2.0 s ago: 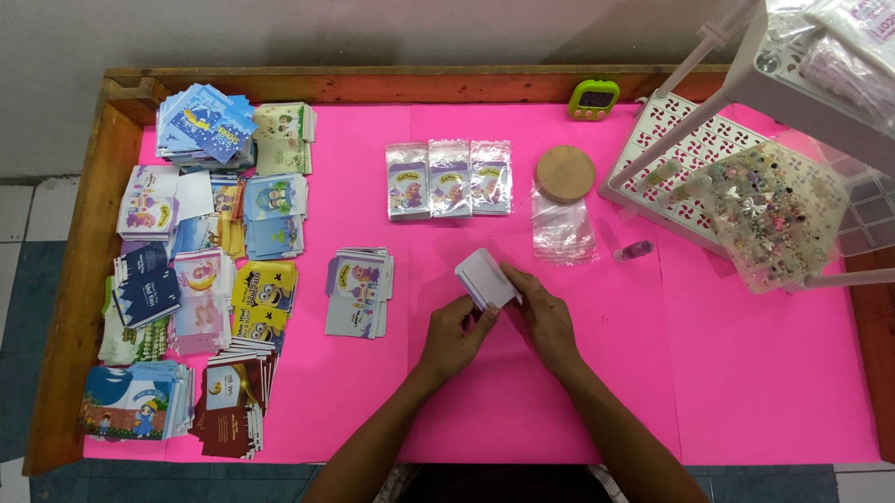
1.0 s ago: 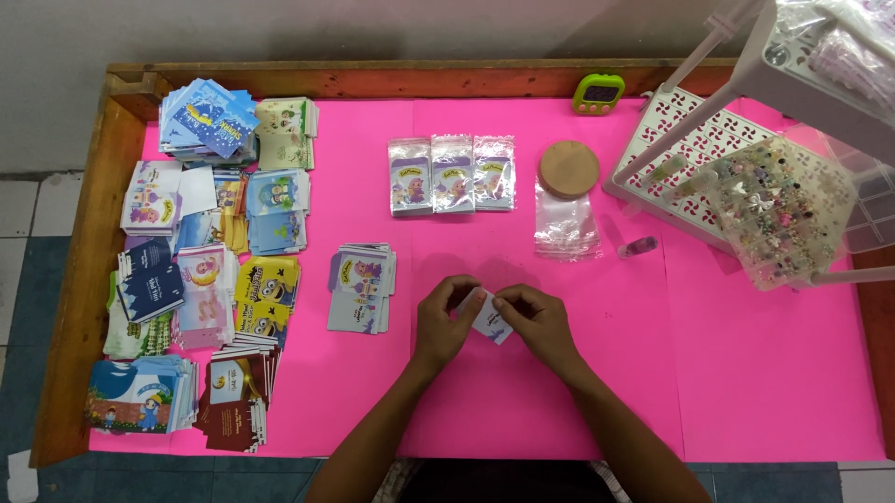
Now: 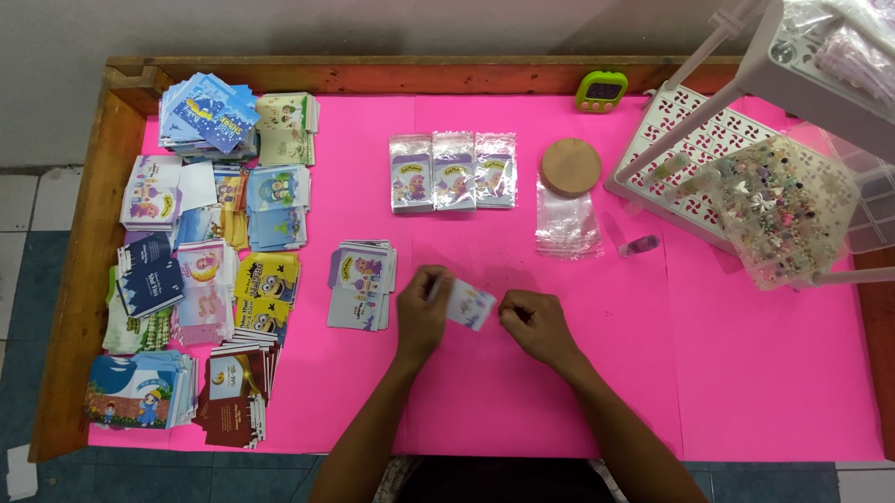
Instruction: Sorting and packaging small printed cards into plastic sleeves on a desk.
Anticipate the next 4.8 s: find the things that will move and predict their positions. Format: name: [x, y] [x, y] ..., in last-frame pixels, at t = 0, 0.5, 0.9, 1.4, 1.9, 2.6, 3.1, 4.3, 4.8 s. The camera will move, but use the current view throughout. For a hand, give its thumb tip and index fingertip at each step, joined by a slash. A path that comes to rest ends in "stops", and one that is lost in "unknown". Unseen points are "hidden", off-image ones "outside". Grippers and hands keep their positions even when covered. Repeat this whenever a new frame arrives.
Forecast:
small stack of purple and white cartoon cards: [468, 303] [496, 290] [488, 324] [482, 322] [480, 297] [483, 301] [489, 328] [482, 331] [481, 325]
left hand: [447, 277]/[453, 283] [520, 332]/[515, 308] [487, 294]/[484, 294] [472, 287]/[471, 292] [451, 274]/[454, 276] [489, 292]/[478, 276] [493, 300]/[493, 301] [488, 299]/[486, 299] [478, 290]/[476, 295]
right hand: [504, 309]/[506, 323] [513, 285]/[502, 287] [495, 303]/[486, 308] [500, 308]/[497, 319] [492, 307]/[494, 297] [499, 300]/[497, 293] [498, 309]/[494, 320] [495, 305]/[490, 307] [505, 308]/[508, 318]

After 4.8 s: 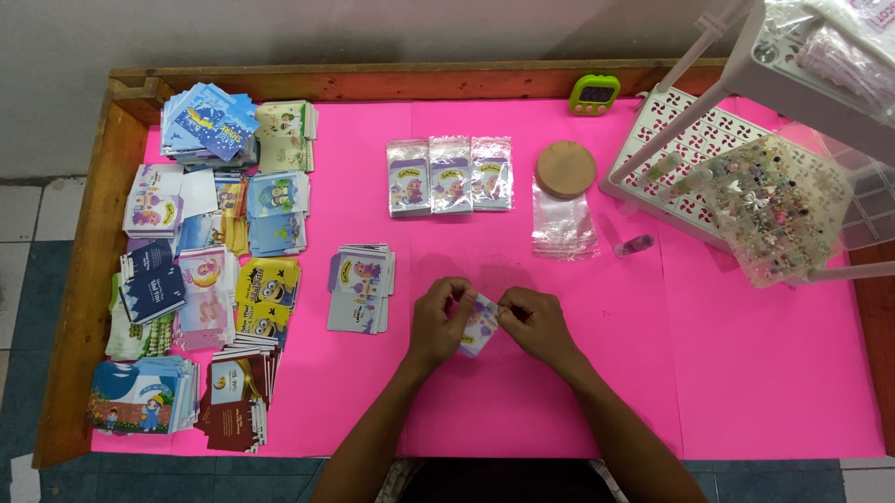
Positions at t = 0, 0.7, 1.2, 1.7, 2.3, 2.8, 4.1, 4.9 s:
clear plastic sleeve: hidden hidden hidden hidden hidden hidden [555, 225] [420, 265]
left hand: [473, 291]/[472, 296] [485, 297]/[477, 289] [484, 300]/[483, 303] [459, 285]/[461, 290] [474, 291]/[469, 290] [482, 307]/[468, 281] [491, 315]/[490, 307] [419, 271]/[424, 251]
right hand: [500, 308]/[504, 319] [493, 303]/[485, 304] [492, 306]/[488, 312] [493, 312]/[494, 321] [493, 299]/[492, 298] [548, 246]/[549, 240] [587, 219]/[578, 221] [488, 303]/[504, 284]

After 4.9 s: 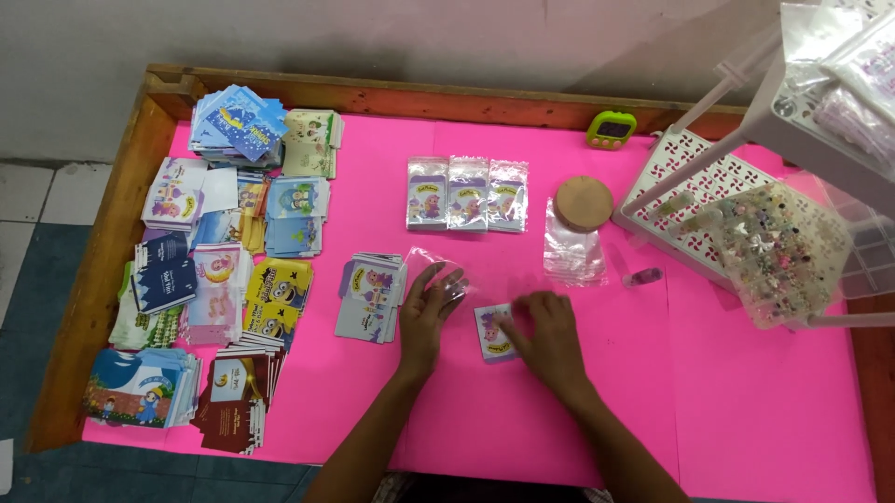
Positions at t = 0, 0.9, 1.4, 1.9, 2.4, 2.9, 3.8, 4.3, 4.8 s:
small stack of purple and white cartoon cards: [496, 333] [491, 327] [519, 309] [505, 316] [501, 320] [510, 311] [509, 304] [515, 313] [507, 303]
clear plastic sleeve: [436, 277] [450, 281] [456, 282] [460, 281] [485, 295] [496, 287] [498, 288] stops
left hand: [437, 283]/[442, 263] [454, 286]/[447, 272] [456, 287]/[451, 271] [468, 292]/[465, 275] [489, 306]/[482, 277] [487, 307]/[487, 303] [486, 302]/[485, 302] [494, 309]/[491, 311] [487, 303]/[484, 304]
right hand: [499, 320]/[516, 303] [486, 347]/[498, 303] [524, 305]/[518, 293] [512, 316]/[501, 307] [509, 322]/[505, 304] [514, 311]/[513, 308] [523, 311]/[523, 306] [512, 314]/[512, 306] [512, 315]/[511, 304]

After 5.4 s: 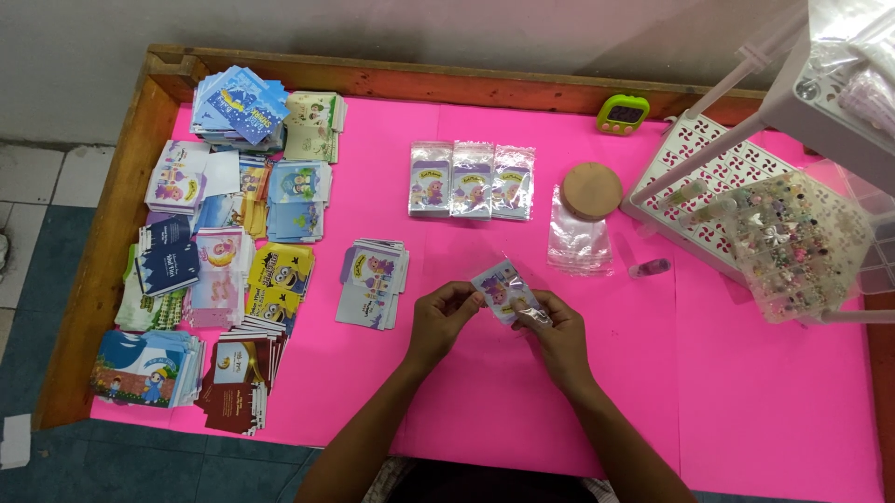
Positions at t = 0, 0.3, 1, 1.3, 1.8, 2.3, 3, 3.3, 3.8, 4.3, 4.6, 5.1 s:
small stack of purple and white cartoon cards: [508, 295] [508, 293] [506, 294] [504, 292] [501, 297] [494, 306] [501, 307] [506, 308] [496, 327] [481, 333] [472, 320] [517, 287]
clear plastic sleeve: [510, 296] [515, 299] [515, 302] [514, 301] [512, 304] [506, 310] [506, 296] [507, 295] [493, 319] [478, 329] [472, 317] [518, 277]
left hand: [481, 295]/[483, 294] [478, 292]/[480, 290] [481, 293]/[480, 291] [480, 292]/[478, 292] [478, 291]/[479, 289] [491, 311]/[491, 302] [492, 302]/[491, 293] [494, 303]/[490, 299] [499, 306]/[491, 286] [486, 300]/[483, 300] [469, 286]/[467, 289] [499, 310]/[496, 306]
right hand: [516, 305]/[517, 299] [518, 304]/[520, 302] [515, 307]/[520, 303] [516, 308]/[519, 304] [515, 311]/[520, 304] [513, 318]/[517, 306] [518, 306]/[522, 307] [519, 302]/[521, 302] [505, 314]/[505, 308] [505, 328]/[505, 339] [507, 318]/[501, 314] [512, 307]/[515, 302]

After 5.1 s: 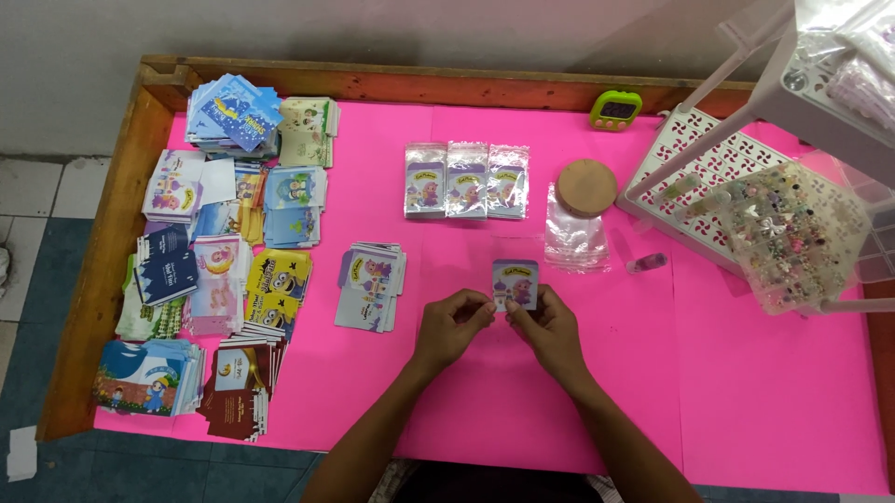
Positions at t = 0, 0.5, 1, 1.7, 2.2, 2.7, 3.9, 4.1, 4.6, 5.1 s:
small stack of purple and white cartoon cards: [515, 285] [516, 292] [490, 273] [491, 300] [516, 319] [517, 317] [505, 301] [499, 291] stops
clear plastic sleeve: [515, 275] [518, 280] [490, 262] [488, 287] [520, 306] [521, 304] [507, 289] [498, 279] stops
left hand: [497, 308]/[494, 305] [495, 304]/[496, 302] [470, 290]/[472, 287] [477, 294]/[473, 294] [502, 322]/[500, 319] [498, 318]/[497, 321] [492, 304]/[490, 310] [484, 296]/[483, 302] [482, 293]/[480, 298] [483, 301]/[483, 302]
right hand: [510, 305]/[513, 300] [500, 314]/[509, 298] [540, 294]/[547, 277] [507, 303]/[501, 298] [523, 293]/[519, 291] [510, 299]/[513, 308] [526, 290]/[517, 283] [515, 301]/[511, 292] [513, 303]/[512, 297] [513, 305]/[513, 301]

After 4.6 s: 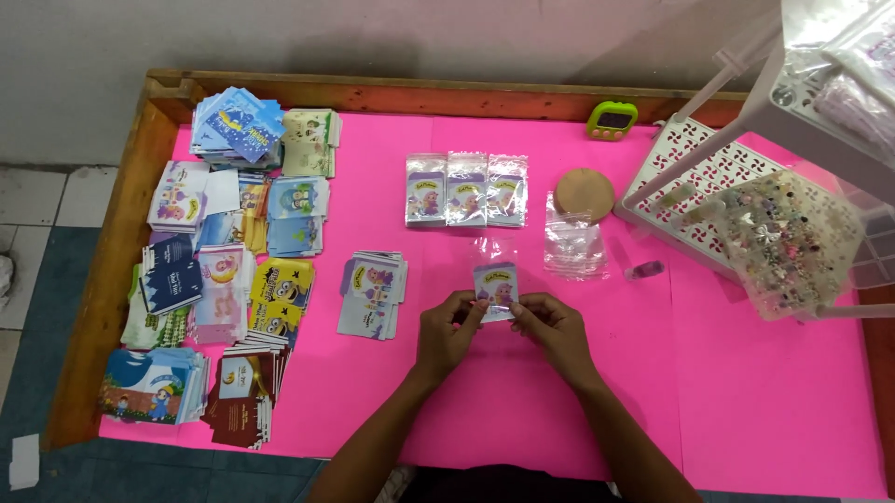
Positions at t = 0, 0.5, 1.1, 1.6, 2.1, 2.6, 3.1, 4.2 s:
small stack of purple and white cartoon cards: [496, 292] [498, 294] [496, 293] [498, 289] [496, 285] [517, 247] [512, 199] [508, 201]
clear plastic sleeve: [495, 279] [498, 281] [496, 281] [499, 277] [496, 273] [518, 237] [512, 188] [508, 192]
left hand: [484, 300]/[482, 305] [486, 308]/[485, 308] [483, 306]/[482, 305] [480, 300]/[482, 298] [479, 299]/[480, 295] [477, 299]/[477, 284] [483, 310]/[485, 294] [492, 316]/[496, 302]
right hand: [515, 310]/[513, 304] [514, 312]/[514, 307] [513, 311]/[513, 308] [516, 307]/[514, 302] [513, 308]/[518, 294] [534, 273]/[542, 267] [527, 220]/[535, 215] [514, 225]/[530, 209]

